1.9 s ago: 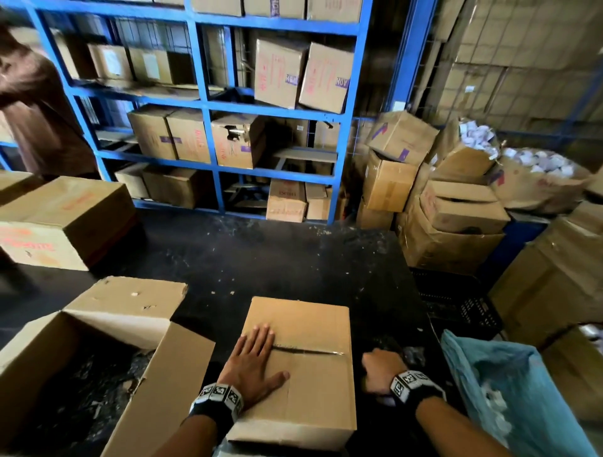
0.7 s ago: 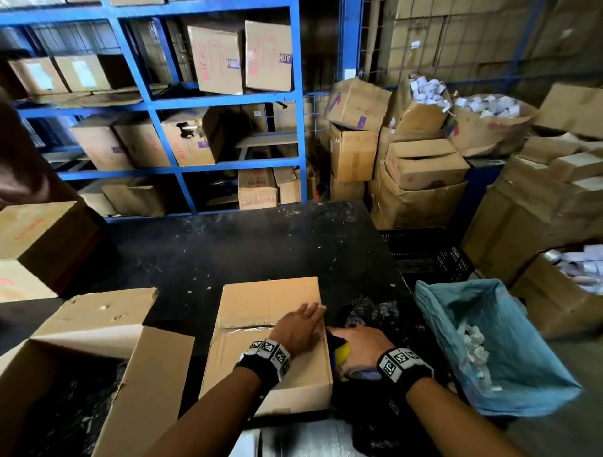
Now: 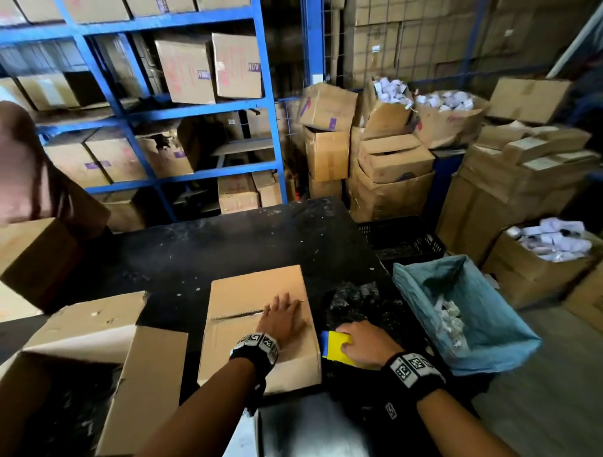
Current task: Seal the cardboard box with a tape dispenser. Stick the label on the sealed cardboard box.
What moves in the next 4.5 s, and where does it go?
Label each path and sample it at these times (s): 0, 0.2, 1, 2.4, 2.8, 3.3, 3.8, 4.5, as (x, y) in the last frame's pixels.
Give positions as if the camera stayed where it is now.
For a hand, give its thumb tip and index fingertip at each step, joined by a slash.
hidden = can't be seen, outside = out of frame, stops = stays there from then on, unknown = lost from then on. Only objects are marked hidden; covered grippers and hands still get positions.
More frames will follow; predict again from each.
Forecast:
blue and yellow tape dispenser: (343, 349) (347, 359) (351, 423) (349, 432) stops
white shipping label: (245, 435) (245, 435) (245, 435) outside (237, 423) (243, 321) (251, 294) (248, 297)
left hand: (305, 319)/(296, 299) (270, 342)/(254, 320) (228, 404)/(216, 360) outside (198, 428)/(193, 424) (181, 340)/(195, 337) (204, 349)/(209, 346) (190, 347)/(194, 347)
right hand: (344, 348)/(341, 341) (343, 367)/(336, 346) (322, 441)/(324, 430) (290, 369)/(282, 334) (261, 361)/(276, 337) (226, 339)/(223, 330) (238, 311)/(236, 300) (225, 313)/(222, 301)

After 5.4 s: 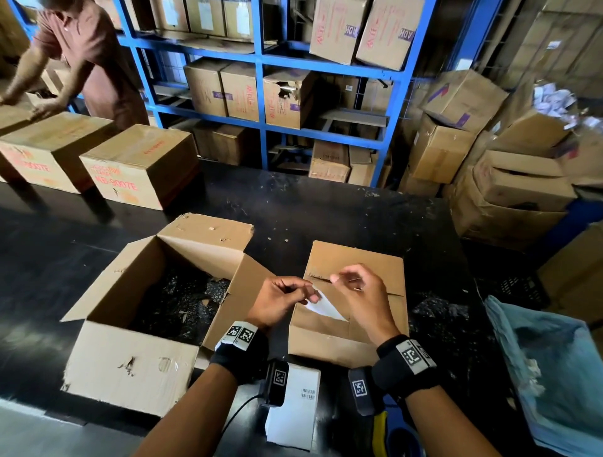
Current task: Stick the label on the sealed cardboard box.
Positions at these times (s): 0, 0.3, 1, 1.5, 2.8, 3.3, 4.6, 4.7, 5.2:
white shipping label: (322, 303) (316, 313) (385, 280) (374, 291) (334, 265) (330, 286) (325, 288) stops
white label backing paper: hidden hidden (272, 273) (273, 320) hidden (273, 335) stops
left hand: (310, 289)/(315, 293) (314, 291)/(322, 290) (236, 269)/(240, 271) (268, 302)/(259, 307) (316, 263)/(324, 266) (315, 284)/(319, 286) (315, 301)/(312, 285) (313, 301)/(311, 285) (292, 287)/(287, 280)
right hand: (333, 279)/(341, 275) (319, 287)/(318, 292) (417, 277)/(411, 277) (399, 281)/(394, 283) (378, 272)/(376, 267) (369, 278)/(367, 252) (343, 288)/(343, 290) stops

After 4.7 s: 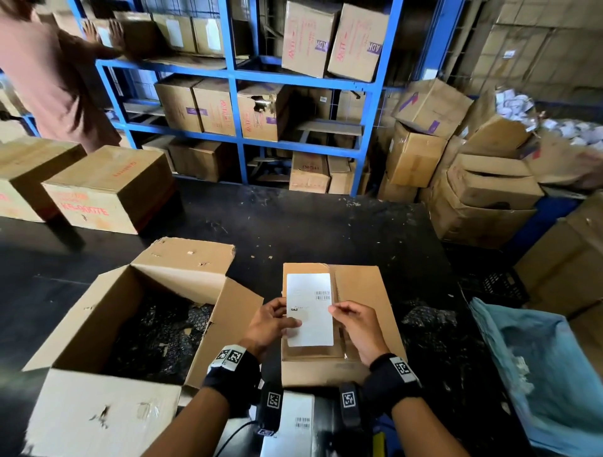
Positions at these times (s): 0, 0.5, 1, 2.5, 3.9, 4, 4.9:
left hand: (301, 324)/(297, 307) (278, 310)/(273, 302) (279, 304)/(280, 305) (284, 309)/(282, 308) (319, 302)/(319, 285) (309, 300)/(309, 282) (335, 367)/(316, 321)
right hand: (331, 310)/(329, 311) (333, 306)/(328, 310) (323, 298)/(320, 303) (294, 299)/(296, 280) (319, 358)/(318, 327) (320, 359)/(318, 327) (356, 361)/(356, 321)

